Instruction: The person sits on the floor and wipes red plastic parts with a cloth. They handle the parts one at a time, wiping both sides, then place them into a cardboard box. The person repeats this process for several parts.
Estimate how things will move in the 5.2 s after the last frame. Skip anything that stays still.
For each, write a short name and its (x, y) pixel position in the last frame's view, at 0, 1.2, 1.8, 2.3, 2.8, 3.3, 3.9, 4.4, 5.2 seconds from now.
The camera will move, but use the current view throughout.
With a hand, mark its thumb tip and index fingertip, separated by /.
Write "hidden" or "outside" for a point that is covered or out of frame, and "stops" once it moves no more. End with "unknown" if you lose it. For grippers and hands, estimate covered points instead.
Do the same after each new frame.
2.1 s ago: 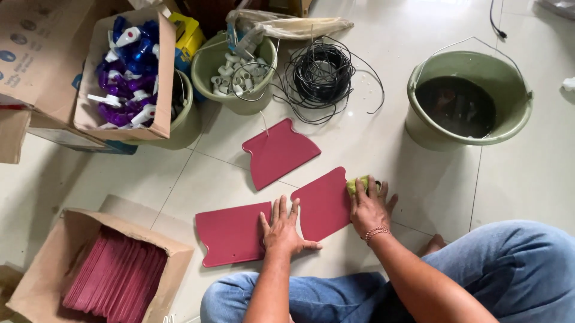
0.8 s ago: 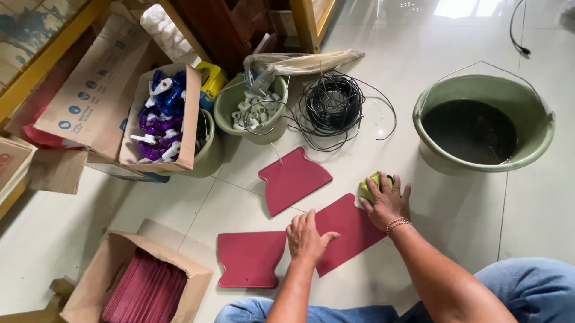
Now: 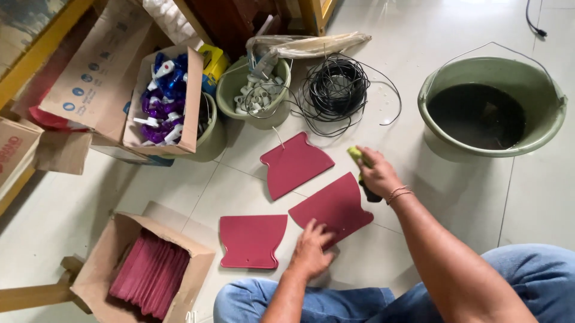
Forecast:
yellow-green and black cloth: (364, 170) (340, 185) (308, 213) (309, 215) (315, 221) (333, 226) (375, 209) (372, 205) (357, 198)
flat red plastic part: (332, 211) (322, 217) (335, 208) (334, 206) (333, 207) (330, 209) (328, 213) (358, 248) (341, 232)
left hand: (333, 255)/(333, 236) (321, 247)/(291, 215) (311, 248)/(293, 216) (316, 243)/(292, 216) (313, 246)/(292, 215) (321, 248)/(291, 215) (322, 248)/(291, 216) (324, 219)/(317, 206) (330, 248)/(315, 212)
right hand: (357, 161)/(356, 147) (340, 205)/(332, 182) (314, 229)/(300, 211) (317, 231)/(301, 212) (320, 240)/(307, 223) (347, 243)/(326, 223) (379, 224)/(369, 203) (374, 199)/(369, 178) (361, 197)/(356, 176)

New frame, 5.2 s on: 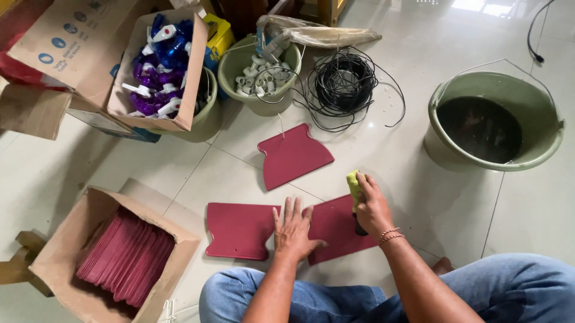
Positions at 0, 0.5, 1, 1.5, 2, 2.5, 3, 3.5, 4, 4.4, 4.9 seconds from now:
yellow-green and black cloth: (357, 196) (330, 205) (326, 198) (328, 185) (324, 185) (348, 185) (348, 201) (390, 182) (392, 196) stops
flat red plastic part: (338, 228) (340, 223) (333, 224) (331, 213) (333, 210) (330, 208) (331, 208) (333, 208) (334, 212) (333, 219) (330, 203)
left hand: (326, 243)/(312, 206) (323, 253)/(309, 205) (322, 252)/(302, 202) (314, 250)/(298, 200) (309, 246)/(297, 197) (311, 246)/(297, 197) (308, 247)/(297, 197) (308, 248)/(296, 197) (314, 244)/(306, 197) (311, 233)/(294, 204) (300, 205)/(287, 201)
right hand: (361, 195)/(357, 173) (333, 228)/(322, 205) (338, 216)/(319, 197) (343, 206)/(318, 184) (331, 203)/(314, 186) (351, 211)/(342, 180) (351, 223)/(341, 199) (386, 194)/(385, 174) (350, 194)/(360, 196) (344, 200)/(363, 197) (348, 182)/(348, 188)

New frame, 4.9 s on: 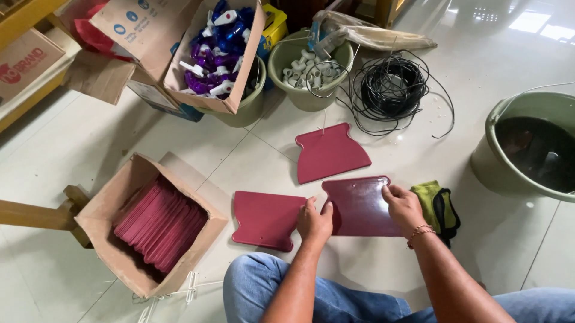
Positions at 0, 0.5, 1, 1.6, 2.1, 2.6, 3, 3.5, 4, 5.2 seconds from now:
yellow-green and black cloth: (437, 209) (437, 209) (437, 209) (437, 209) (437, 209) (423, 211) (417, 224) (430, 205) (416, 201) (382, 191)
flat red plastic part: (361, 207) (337, 144) (332, 132) (330, 150) stops
flat red plastic part: (267, 220) (267, 220) (267, 220) (267, 220) (267, 220) (275, 222) (269, 214) (313, 202) (378, 218) (380, 226)
left hand: (330, 204)/(315, 199) (297, 165)/(298, 158) (294, 149)/(294, 144) (298, 167)/(295, 165) (297, 177)/(281, 165) (272, 221)/(261, 195) (257, 210)/(247, 198) (314, 212)/(298, 205) (365, 247)/(357, 244) (354, 231)/(342, 206)
right hand: (383, 189)/(381, 195) (370, 133)/(371, 131) (371, 125)/(370, 117) (354, 144)/(362, 143) (353, 158)/(367, 145) (407, 222)/(428, 195) (411, 228)/(415, 207) (419, 188)/(423, 186) (405, 197)/(409, 183) (377, 205)/(377, 187)

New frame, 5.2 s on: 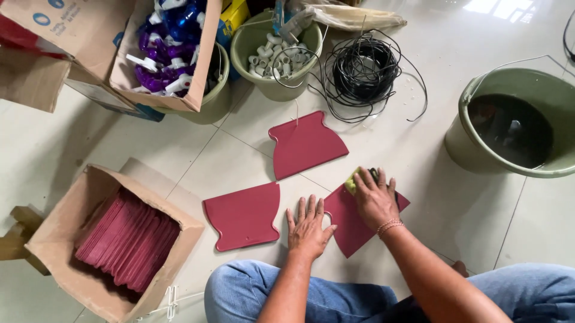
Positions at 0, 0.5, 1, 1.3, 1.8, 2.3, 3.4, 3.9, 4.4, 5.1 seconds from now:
yellow-green and black cloth: (361, 180) (366, 178) (362, 180) (349, 192) (354, 191) (356, 197) (359, 193) (356, 187) (360, 186) (342, 205)
right hand: (357, 194)/(356, 175) (360, 188)/(360, 173) (357, 195)/(353, 174) (348, 203)/(342, 185) (353, 204)/(350, 181) (346, 216)/(353, 188) (356, 199)/(357, 183) (355, 192)/(358, 177) (357, 190)/(361, 176) (335, 213)/(337, 192)

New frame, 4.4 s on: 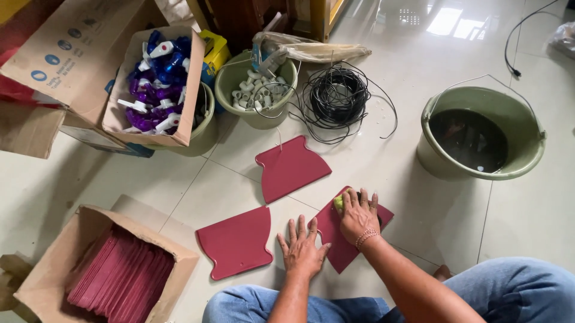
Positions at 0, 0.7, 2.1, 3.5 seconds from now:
yellow-green and black cloth: (344, 203) (329, 222) (337, 238) (337, 234)
right hand: (342, 207)/(346, 193) (324, 231)/(324, 211) (331, 251)/(332, 227) (340, 243)/(331, 221)

